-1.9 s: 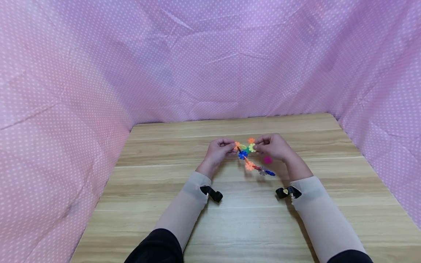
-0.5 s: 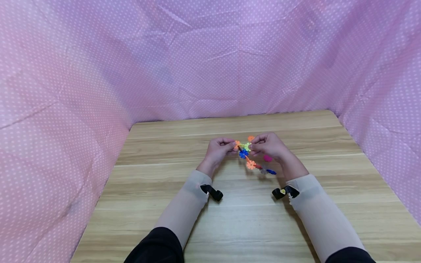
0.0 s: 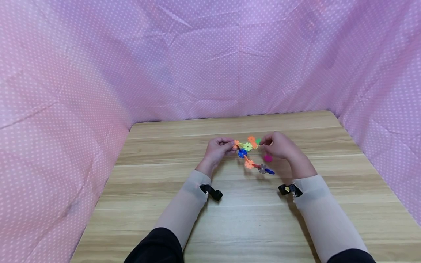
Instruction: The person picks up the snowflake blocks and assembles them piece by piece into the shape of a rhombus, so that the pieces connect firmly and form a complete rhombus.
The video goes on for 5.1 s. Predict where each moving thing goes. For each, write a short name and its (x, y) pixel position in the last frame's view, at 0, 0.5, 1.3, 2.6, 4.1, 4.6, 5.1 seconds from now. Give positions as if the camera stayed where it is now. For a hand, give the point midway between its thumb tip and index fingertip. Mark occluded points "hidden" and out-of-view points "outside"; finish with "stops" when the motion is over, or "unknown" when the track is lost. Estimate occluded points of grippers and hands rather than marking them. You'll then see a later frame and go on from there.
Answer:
lime snowflake block: (247, 147) (248, 147) (246, 145) (244, 142) (240, 153) stops
magenta snowflake block: (268, 159) (267, 156) (258, 148) (250, 142) (245, 149) stops
orange snowflake block: (254, 145) (254, 145) (254, 145) (254, 145) hidden (257, 149) (260, 151)
left hand: (234, 142) (233, 143) (231, 141) (230, 140) (239, 149) stops
right hand: (261, 147) (267, 159) (261, 147) (252, 143) (248, 147) (259, 149) (259, 152)

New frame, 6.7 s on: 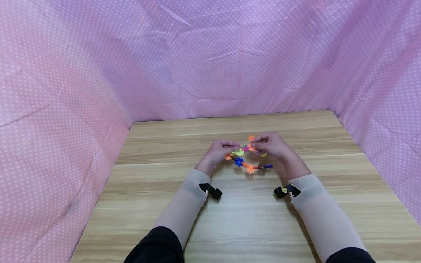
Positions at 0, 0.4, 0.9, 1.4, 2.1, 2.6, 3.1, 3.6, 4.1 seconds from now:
magenta snowflake block: (245, 149) (244, 147) (244, 147) (244, 147) (243, 146) (242, 146) (242, 144) (242, 145) (237, 151)
orange snowflake block: (251, 148) (249, 147) (250, 145) (250, 145) (249, 144) (248, 143) (247, 141) (246, 141) (241, 147)
lime snowflake block: (262, 154) (262, 154) (262, 153) (263, 153) (259, 144) (256, 143) (253, 142) (252, 142) (246, 145)
right hand: (251, 145) (250, 144) (262, 151) (263, 154) (261, 144) (258, 142) (256, 142) (254, 142) (247, 146)

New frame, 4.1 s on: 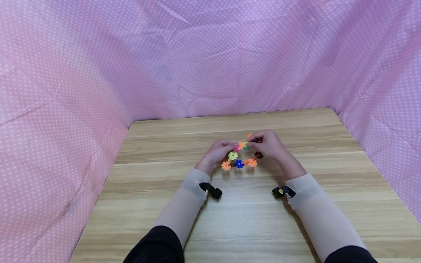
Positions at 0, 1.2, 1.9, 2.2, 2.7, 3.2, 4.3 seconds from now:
teal snowflake block: (247, 148) (251, 148) (263, 149) (262, 149) (256, 142) (252, 143) (249, 147)
right hand: (247, 144) (255, 145) (264, 151) (265, 147) (257, 140) (254, 141) (250, 145)

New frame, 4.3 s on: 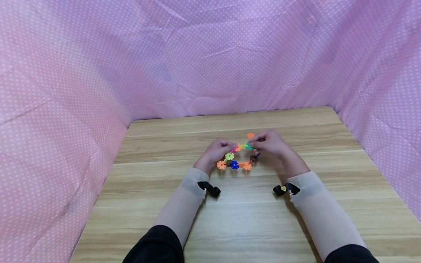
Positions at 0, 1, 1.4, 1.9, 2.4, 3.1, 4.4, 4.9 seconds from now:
green snowflake block: hidden (263, 145) (265, 147) (258, 140) (254, 141) (253, 141) (253, 144) (248, 149)
orange snowflake block: (251, 136) (251, 136) (251, 136) (251, 136) (251, 136) (251, 136) (261, 147) (260, 148)
left hand: (236, 147) (234, 146) (235, 146) (233, 146) (234, 146) (234, 146) (233, 149) (229, 152)
right hand: (250, 144) (265, 142) (266, 149) (260, 140) (256, 141) (254, 141) (262, 147) (262, 147)

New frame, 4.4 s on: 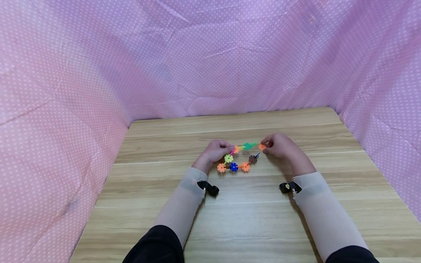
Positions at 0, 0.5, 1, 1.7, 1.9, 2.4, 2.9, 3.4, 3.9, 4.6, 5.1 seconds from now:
multicolored snowflake block assembly: (237, 159) (234, 160) (234, 161) (234, 163) (234, 163) (233, 163) (233, 163) (233, 164) (235, 164) (239, 167) (243, 169)
lime snowflake block: (228, 159) (225, 161) hidden hidden hidden hidden hidden hidden hidden (230, 172) (237, 176)
magenta snowflake block: (232, 152) (229, 155) hidden hidden hidden hidden hidden hidden hidden hidden (236, 170)
orange snowflake block: (236, 150) (232, 152) (230, 150) hidden hidden hidden hidden hidden hidden hidden (235, 165)
teal snowflake block: (247, 147) (243, 151) (242, 151) (240, 154) stops
green snowflake block: (253, 145) (249, 149) (247, 150) (245, 151) stops
orange snowflake block: (262, 147) (261, 149) (255, 147) (251, 150) (250, 150) (250, 151) (250, 151) (250, 151) (250, 151) (249, 147) (245, 147)
left hand: (233, 150) (229, 152) (239, 151) (240, 154) stops
right hand: (262, 147) (263, 147) (256, 145) (252, 148) (251, 149) (251, 149) (251, 149) (251, 148) (250, 149) (251, 146) (248, 155)

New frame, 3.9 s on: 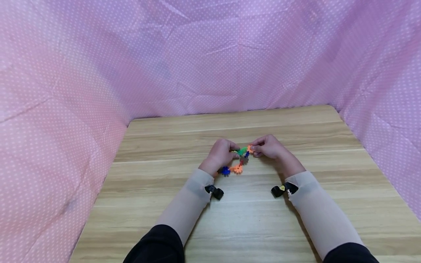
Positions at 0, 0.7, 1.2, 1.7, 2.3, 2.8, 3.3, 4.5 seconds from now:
multicolored snowflake block assembly: (234, 163) (238, 165) (243, 168) (246, 170) (244, 171) (242, 172) (246, 173) (242, 172)
lime snowflake block: hidden (229, 171) (237, 175) (244, 180) (241, 181) (239, 182) (245, 183) (239, 183)
magenta snowflake block: hidden hidden (236, 169) (240, 175) (238, 176) (235, 177) (241, 177) (235, 177)
orange snowflake block: hidden hidden (234, 164) (236, 169) (234, 170) (232, 172) (237, 172) (232, 172)
teal snowflake block: (240, 153) (241, 152) (240, 155) (238, 158) (236, 160) (235, 160) (238, 161) (235, 161)
green snowflake block: (244, 150) (244, 149) (242, 149) (239, 153) (237, 154) stops
orange snowflake block: (250, 149) (248, 146) (245, 146) (240, 148) stops
right hand: (250, 148) (250, 144) (248, 153) (243, 156) (241, 155) stops

